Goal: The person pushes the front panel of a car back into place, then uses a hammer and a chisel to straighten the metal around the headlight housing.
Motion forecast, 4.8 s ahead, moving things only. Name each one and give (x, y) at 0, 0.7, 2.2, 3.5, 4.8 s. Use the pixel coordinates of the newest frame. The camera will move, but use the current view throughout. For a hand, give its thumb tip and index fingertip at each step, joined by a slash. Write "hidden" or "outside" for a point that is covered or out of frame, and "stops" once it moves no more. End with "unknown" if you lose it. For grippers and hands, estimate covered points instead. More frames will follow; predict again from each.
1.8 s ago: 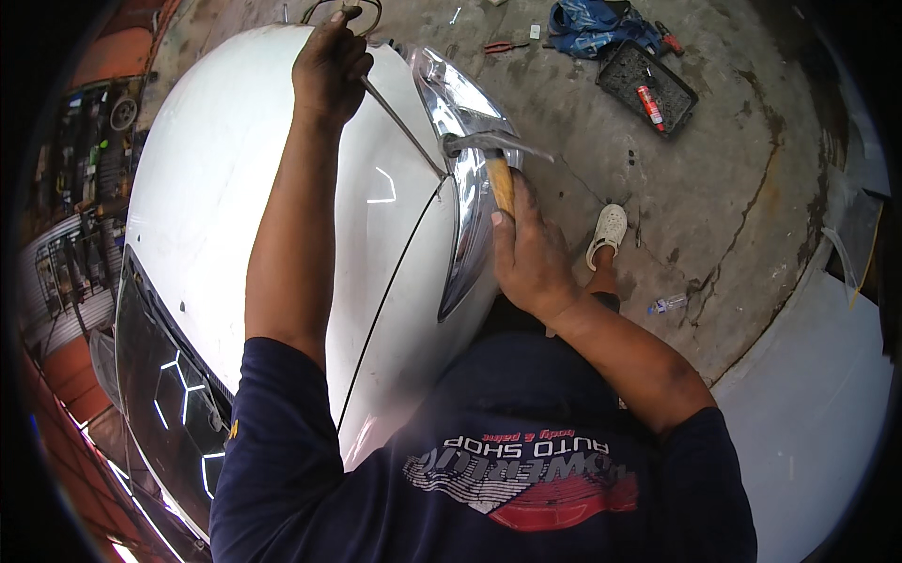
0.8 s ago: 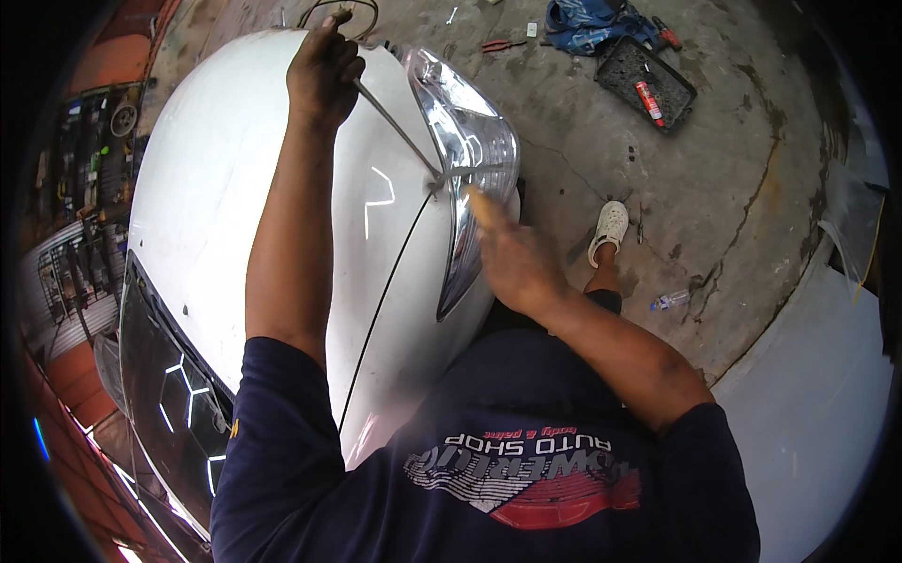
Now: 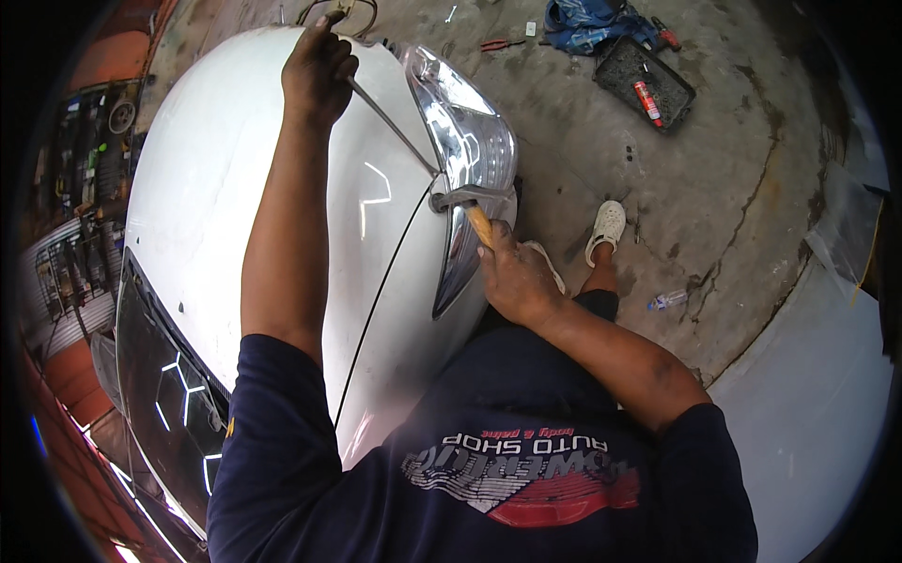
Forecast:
wooden-handled body hammer: (478, 220) (483, 222) (421, 127) (483, 125) (464, 178)
long thin metal chisel: (390, 125) (396, 124) (475, 164) (485, 225) (462, 223)
left hand: (323, 22)/(345, 12) (341, 6)/outside (613, 130)/(591, 78) (592, 303)/(583, 294) (569, 325)/(556, 312)
right hand: (487, 250)/(498, 218) (495, 251)/(508, 226) (451, 169)/(432, 142) (493, 161)/(478, 133) (484, 191)/(491, 180)

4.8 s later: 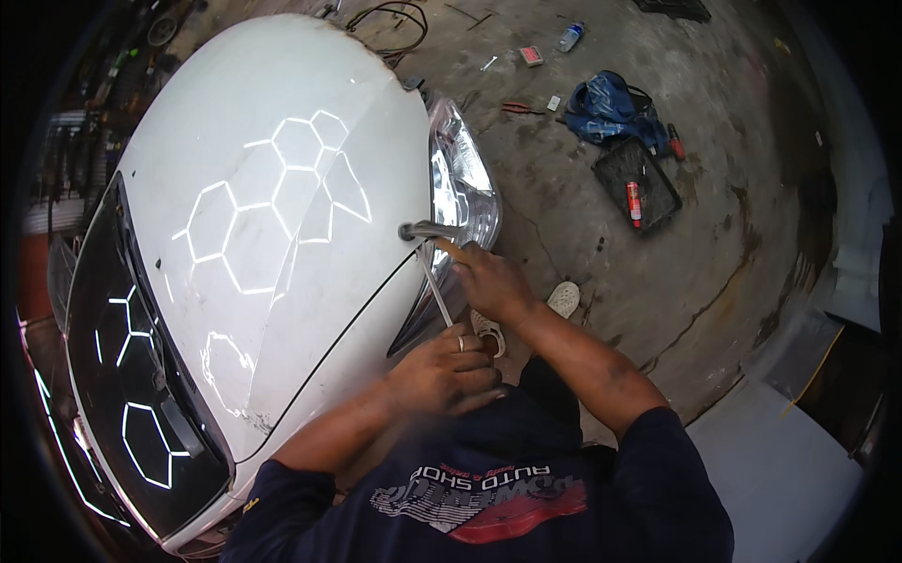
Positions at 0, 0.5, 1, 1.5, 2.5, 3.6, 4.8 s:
wooden-handled body hammer: (447, 246) (513, 204) (678, 304) (718, 331) (703, 136) outside outside
long thin metal chisel: (437, 293) (439, 290) (407, 224) (252, 266) outside outside (223, 28)
left hand: (499, 393)/(491, 381) (490, 380)/(485, 369) (306, 216)/(350, 216) unknown
right hand: (460, 263)/(468, 254) (514, 236)/(525, 223) (670, 319)/(669, 321) (706, 342)/(708, 347) (711, 151)/(715, 151) outside outside

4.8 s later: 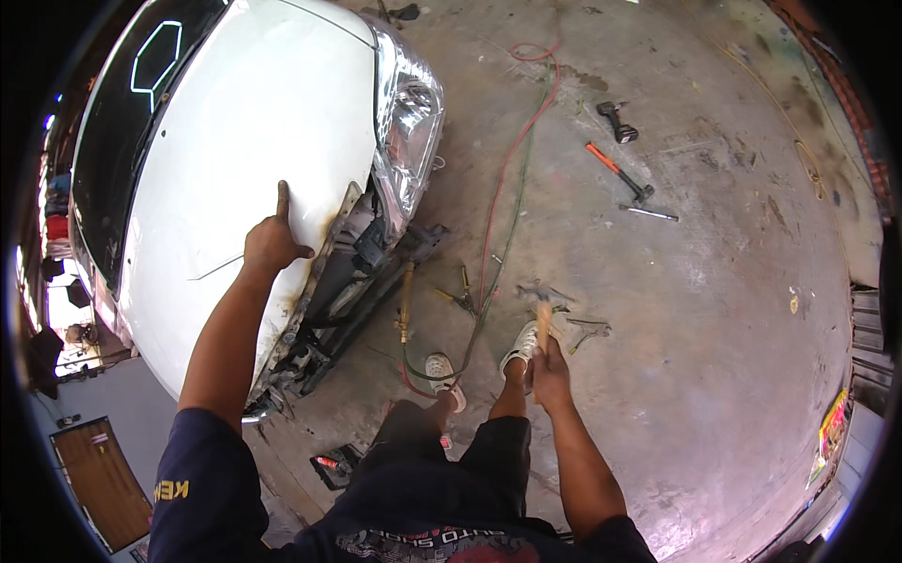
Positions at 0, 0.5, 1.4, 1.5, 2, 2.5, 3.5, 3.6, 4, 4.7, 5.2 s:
wooden-handled body hammer: (544, 321) (427, 160) (408, 165) (396, 167) (393, 169) (395, 170) (534, 398) (531, 399) (362, 376) (306, 424) (492, 405)
long thin metal chisel: (218, 267) (231, 276) (234, 277) (234, 275) (234, 280) (235, 281) hidden hidden hidden hidden hidden
left hand: (305, 257)/(277, 184) (312, 252)/(282, 179) (311, 253)/(284, 180) (312, 253)/(284, 180) (310, 252)/(283, 180) (312, 253)/(284, 181) (392, 387)/(394, 381) (395, 404)/(397, 398) (333, 472)/(335, 473) (411, 466)/(415, 468) (363, 486)/(360, 480)
right hand: (537, 350)/(539, 337) (408, 206)/(430, 181) (390, 198)/(409, 178) (386, 202)/(404, 186) (390, 197)/(407, 186) (386, 201)/(401, 193) (539, 405)/(550, 394) (542, 416)/(553, 403) (372, 391)/(375, 380) (308, 437)/(301, 421) (503, 435)/(514, 421)

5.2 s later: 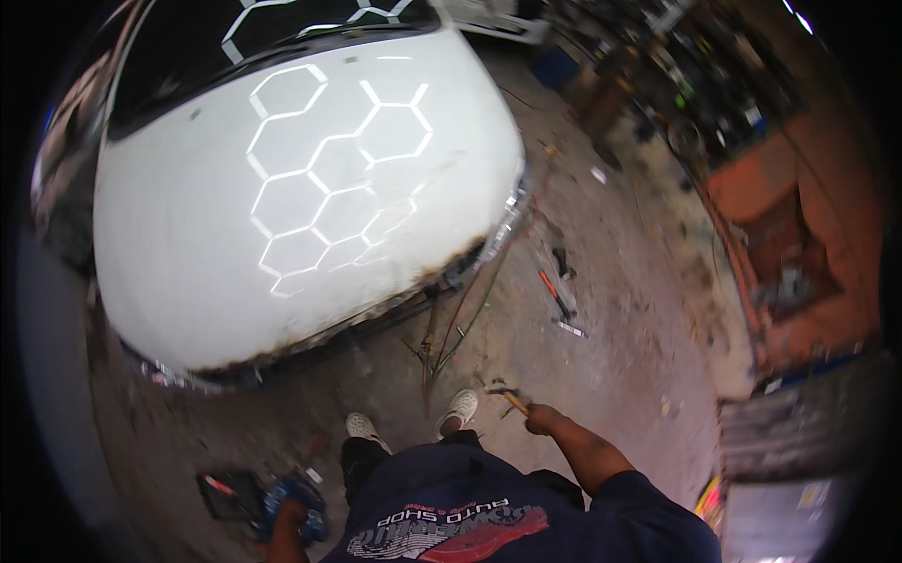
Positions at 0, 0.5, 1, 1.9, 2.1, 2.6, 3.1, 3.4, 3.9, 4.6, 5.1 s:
wooden-handled body hammer: (516, 403) (562, 459) (580, 446) hidden hidden hidden hidden hidden hidden hidden hidden
left hand: (312, 513)/(305, 506) (460, 375)/(452, 372) (586, 377)/(576, 378) (483, 298)/(474, 290) (517, 228)/(509, 218) (498, 123)/(486, 114) (473, 92)/(451, 83) (465, 81)/(444, 74) (424, 38)/(404, 37) (438, 55)/(442, 61) (426, 91)/(428, 106)
right hand: (528, 421)/(528, 415) (547, 473)/(558, 463) (581, 429)/(576, 428) (602, 417)/(599, 421) (611, 370)/(609, 373) (617, 261)/(616, 265) (617, 203)/(617, 202) (593, 163)/(591, 162) (554, 126)/(552, 126) (536, 83)/(535, 84) (510, 64)/(509, 67)

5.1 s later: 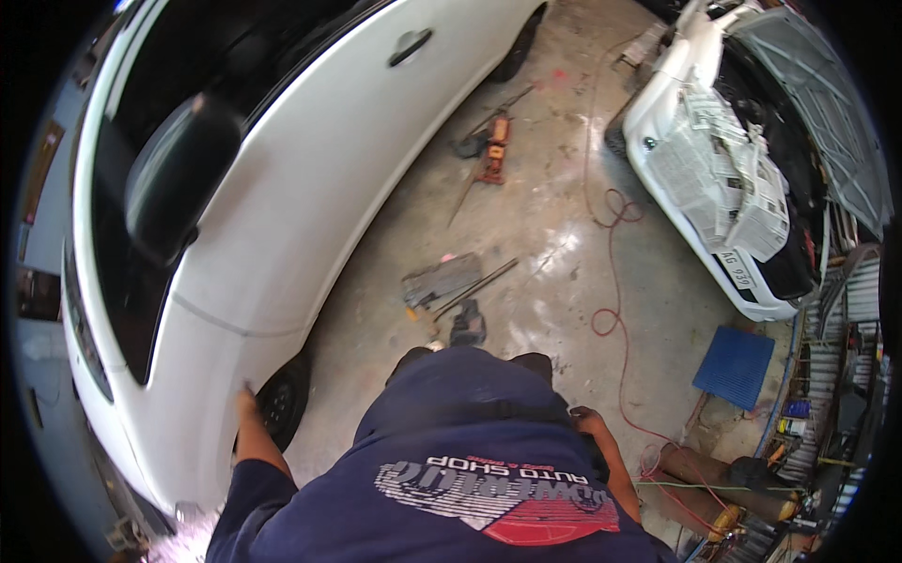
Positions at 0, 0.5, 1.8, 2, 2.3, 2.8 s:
wooden-handled body hammer: hidden hidden (636, 33) (635, 15) (644, 32) hidden
left hand: (240, 370)/(236, 385) (473, 247)/(457, 243) (527, 54)/(520, 56) (539, 43)/(533, 47) (557, 27)/(551, 30) outside
right hand: (567, 418)/(570, 411) (653, 315)/(654, 312) (634, 32)/(632, 34) (634, 15)/(632, 16) (641, 30)/(642, 33) (650, 21)/(651, 29)

